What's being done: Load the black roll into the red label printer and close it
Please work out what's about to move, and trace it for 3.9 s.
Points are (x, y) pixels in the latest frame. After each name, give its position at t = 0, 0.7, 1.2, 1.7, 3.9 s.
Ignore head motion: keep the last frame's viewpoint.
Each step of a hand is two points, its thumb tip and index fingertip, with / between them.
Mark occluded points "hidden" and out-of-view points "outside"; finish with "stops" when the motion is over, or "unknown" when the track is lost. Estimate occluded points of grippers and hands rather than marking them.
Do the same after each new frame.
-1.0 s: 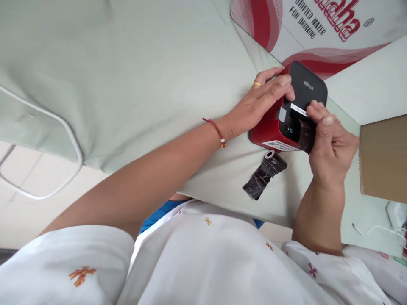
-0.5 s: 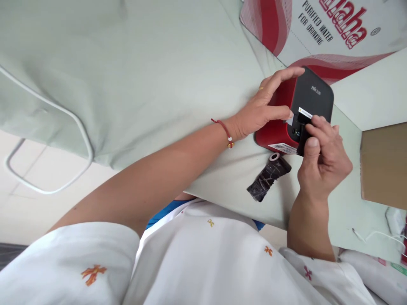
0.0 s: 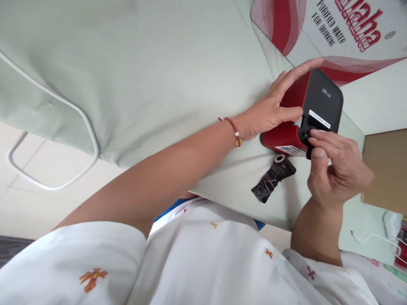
red label printer with black lid: (304, 114) (303, 118) (304, 115) (308, 122) (303, 122)
black roll with loose tail: (312, 144) (324, 140) (315, 157) (308, 170) (305, 178)
black roll with crinkled tail: (274, 177) (274, 177) (274, 177) (274, 177) (324, 111)
left hand: (298, 116)/(329, 67) (300, 114)/(314, 90) stops
right hand: (311, 149)/(306, 139) (301, 115)/(295, 106) unknown

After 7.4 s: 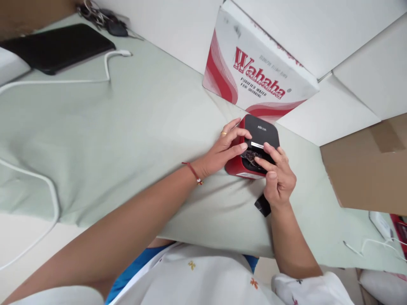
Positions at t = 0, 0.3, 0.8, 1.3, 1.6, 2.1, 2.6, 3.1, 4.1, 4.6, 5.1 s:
black roll with crinkled tail: (252, 158) (261, 156) (259, 148) (267, 152) (266, 165) (262, 155) (265, 162) (266, 162) (263, 167) (260, 157) (261, 154)
left hand: (250, 146)/(251, 141) (247, 148)/(250, 142) (245, 154)/(255, 129) (247, 158)/(254, 130) (249, 157)/(254, 133) (246, 154)/(248, 144) (248, 151)/(247, 147) (246, 155)/(247, 145) (243, 156)/(244, 115) (245, 156)/(245, 123) (244, 154)/(246, 125)
right hand: (268, 172)/(254, 159) (264, 165)/(263, 150) (261, 151)/(259, 144) (279, 157)/(279, 155) (272, 175)/(269, 175) (284, 162)/(273, 146) (261, 171)/(264, 147) (257, 173)/(264, 148) (274, 167)/(266, 168) (270, 138)/(267, 146) (256, 147)/(252, 143)

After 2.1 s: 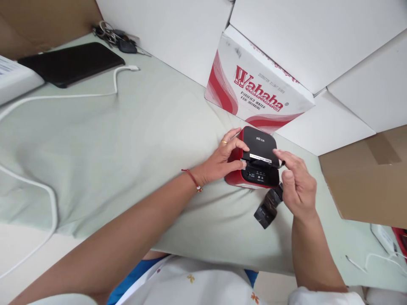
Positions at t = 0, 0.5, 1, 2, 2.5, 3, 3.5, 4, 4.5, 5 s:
black roll with loose tail: (269, 206) (269, 206) (269, 206) (269, 206) (269, 206) (269, 206) (269, 206) (269, 206) (286, 185) (259, 166)
black roll with crinkled tail: (262, 166) (264, 173) (265, 173) (263, 178) (260, 167) (261, 164) (283, 186) (264, 199) (255, 208) (255, 208)
left hand: (246, 164)/(248, 154) (248, 162)/(247, 157) (246, 166)/(247, 155) (243, 167)/(244, 126) (245, 166)/(246, 134) stops
right hand: (284, 174)/(273, 158) (261, 183)/(263, 158) (257, 184)/(264, 160) (273, 179)/(265, 180) (269, 149)/(267, 157) (256, 157)/(252, 153) (289, 180)/(288, 178) (279, 193)/(278, 185) (291, 177)/(279, 166) (259, 151)/(246, 149)

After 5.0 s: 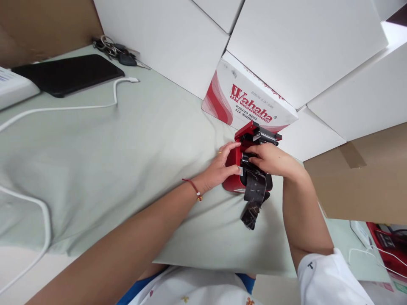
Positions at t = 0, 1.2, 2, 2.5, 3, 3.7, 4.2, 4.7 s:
black roll with loose tail: (253, 172) (255, 177) (260, 182) (260, 184) (255, 176) (257, 168) (278, 209) (275, 215)
left hand: (241, 171)/(241, 144) (240, 172)/(243, 145) (244, 160)/(250, 165) (241, 172)/(245, 151) (240, 172)/(242, 143) (242, 171)/(243, 148) unknown
right hand: (253, 159)/(241, 157) (268, 144)/(261, 138) (269, 172)/(255, 168) (269, 180)/(255, 176) (269, 179)/(259, 181) (256, 166)/(254, 161) (284, 196)/(283, 197) (267, 201)/(259, 198)

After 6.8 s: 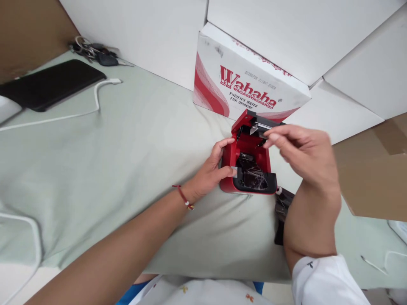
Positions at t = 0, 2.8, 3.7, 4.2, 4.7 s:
black roll with loose tail: (282, 212) (282, 212) (262, 188) (249, 172) (244, 173)
black roll with crinkled tail: (251, 172) (293, 168) (291, 192) stops
left hand: (236, 171)/(236, 141) (232, 170)/(228, 139) stops
right hand: (269, 134)/(260, 137) (301, 161)/(292, 153) unknown

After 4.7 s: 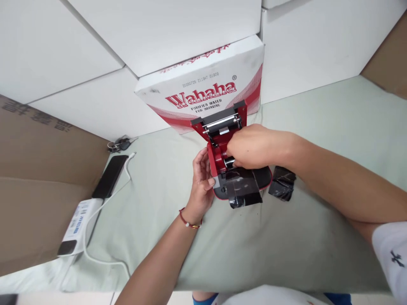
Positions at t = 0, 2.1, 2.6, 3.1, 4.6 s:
black roll with loose tail: (239, 172) (240, 167) (234, 160) (265, 150) (280, 179)
black roll with crinkled tail: (282, 183) (282, 183) (282, 183) (282, 183) (235, 168)
right hand: (238, 161)/(237, 161) (237, 147)/(237, 151) (242, 153)/(243, 151) (259, 135)/(265, 132) (239, 161)/(246, 164)

